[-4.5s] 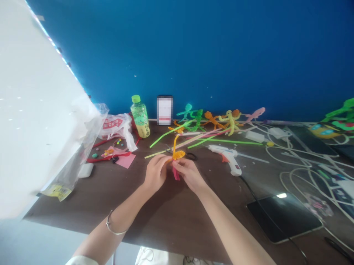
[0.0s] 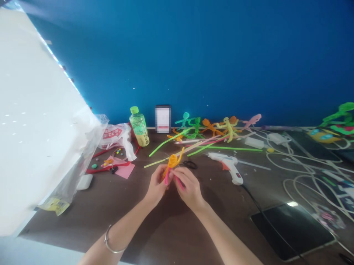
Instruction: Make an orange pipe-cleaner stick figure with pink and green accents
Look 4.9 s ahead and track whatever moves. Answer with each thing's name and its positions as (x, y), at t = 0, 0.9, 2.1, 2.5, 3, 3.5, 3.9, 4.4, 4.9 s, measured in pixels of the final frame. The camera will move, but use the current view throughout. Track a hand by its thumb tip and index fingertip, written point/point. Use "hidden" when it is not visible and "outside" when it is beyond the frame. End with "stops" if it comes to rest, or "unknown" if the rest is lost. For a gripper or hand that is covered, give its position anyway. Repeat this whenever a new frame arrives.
left hand: (172, 173)/(171, 170) (162, 165)/(165, 175) (168, 168)/(169, 173) (164, 166)/(166, 170) (164, 166)/(166, 169) (162, 164)/(163, 172) (164, 166)/(167, 174) (163, 166)/(165, 174) (164, 169)/(168, 169)
right hand: (175, 177)/(168, 173) (174, 173)/(170, 172) (175, 172)/(173, 173) (174, 174)/(172, 177) (178, 173)/(173, 175) (184, 167)/(176, 160) (174, 173)/(171, 168) (180, 171)/(171, 167) (181, 169)/(172, 167)

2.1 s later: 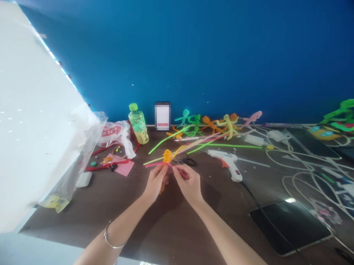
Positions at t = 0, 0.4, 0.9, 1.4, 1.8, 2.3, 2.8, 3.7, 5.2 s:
left hand: (168, 166)/(169, 171) (164, 164)/(166, 167) (163, 163)/(166, 167) (161, 162)/(162, 169) (164, 163)/(167, 172) (163, 164)/(165, 172) (164, 166)/(168, 166) (162, 165)/(165, 169) (162, 162)/(167, 168)
right hand: (175, 169)/(173, 170) (173, 171)/(172, 174) (177, 171)/(173, 172) (184, 165)/(175, 157) (174, 170)/(171, 165) (180, 168)/(171, 165) (180, 167)/(172, 164) (172, 174)/(166, 168) (174, 169)/(169, 168)

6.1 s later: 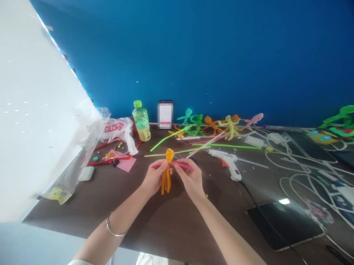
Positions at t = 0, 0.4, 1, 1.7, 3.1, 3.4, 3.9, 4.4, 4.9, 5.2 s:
orange pipe-cleaner figure with pink arms: (169, 161) (169, 161) (167, 161) (170, 167) (171, 168) (171, 169) (172, 170) (172, 170) (173, 164) (170, 166)
left hand: (167, 162)/(170, 162) (168, 161)/(169, 162) (164, 159)/(167, 162) (169, 168)/(167, 152) (171, 170)/(170, 160) (171, 169)/(170, 162) (173, 172)/(172, 161) (171, 174)/(174, 159) (171, 169)/(170, 157) (172, 168)/(172, 162)
right hand: (176, 165)/(177, 162) (176, 163)/(180, 162) (175, 167)/(174, 163) (176, 166)/(176, 169) (176, 166)/(175, 168) (175, 166)/(175, 168) (176, 166)/(176, 169) (176, 166)/(176, 170) (177, 165)/(176, 167) (176, 167)/(174, 168)

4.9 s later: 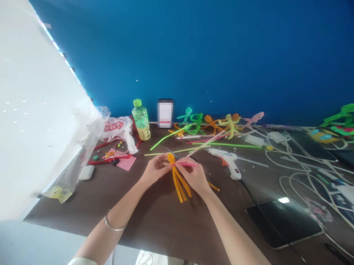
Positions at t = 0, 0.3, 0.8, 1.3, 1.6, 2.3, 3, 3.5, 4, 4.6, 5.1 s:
orange pipe-cleaner figure with pink arms: (173, 163) (170, 165) (168, 163) (168, 163) (166, 163) (168, 164) (166, 162) (167, 163) (164, 161) (166, 163) (164, 160)
left hand: (171, 168)/(170, 156) (172, 167)/(172, 161) (170, 163)/(168, 159) (169, 163)/(165, 160) (169, 163)/(165, 161) (169, 166)/(167, 162) (167, 161)/(166, 159) (168, 162)/(165, 159) (166, 160)/(163, 159) (168, 164)/(167, 160) (164, 160)/(162, 158)
right hand: (177, 164)/(176, 166) (175, 165)/(174, 167) (174, 165)/(171, 165) (177, 172)/(173, 171) (174, 168)/(173, 168) (173, 163)/(174, 164) (172, 167)/(169, 165) (178, 171)/(175, 171) (175, 165)/(171, 166) (170, 160)/(171, 163) (171, 167)/(168, 169)

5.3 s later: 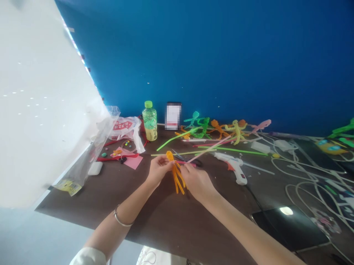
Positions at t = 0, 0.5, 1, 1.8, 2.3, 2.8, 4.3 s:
right hand: (186, 171)/(181, 172) (182, 164)/(180, 165) (180, 159)/(181, 162) (175, 164)/(174, 169) (181, 162)/(178, 163) (175, 161)/(174, 168) (175, 164)/(177, 173)

